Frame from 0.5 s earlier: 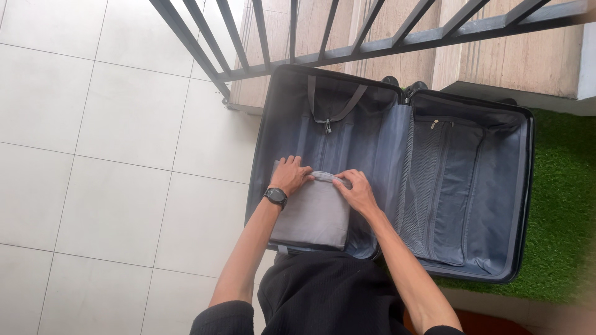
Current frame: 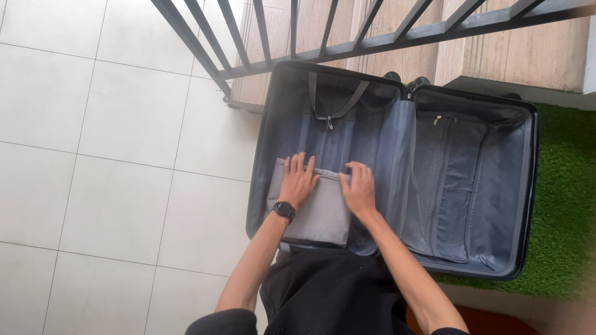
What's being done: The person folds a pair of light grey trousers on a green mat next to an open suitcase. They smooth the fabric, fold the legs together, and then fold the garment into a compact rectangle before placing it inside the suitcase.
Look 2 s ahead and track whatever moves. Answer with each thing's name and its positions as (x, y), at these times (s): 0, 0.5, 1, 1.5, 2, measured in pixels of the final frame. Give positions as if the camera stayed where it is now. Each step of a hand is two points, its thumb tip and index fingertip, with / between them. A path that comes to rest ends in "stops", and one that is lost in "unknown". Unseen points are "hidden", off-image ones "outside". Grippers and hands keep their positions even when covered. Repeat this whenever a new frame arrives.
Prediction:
left hand: (318, 176)/(312, 159) (314, 244)/(320, 200) (315, 242)/(322, 198) (313, 206)/(309, 171) (311, 233)/(319, 189)
right hand: (340, 176)/(349, 165) (326, 243)/(334, 192) (327, 243)/(335, 194) (332, 212)/(351, 177) (333, 234)/(350, 188)

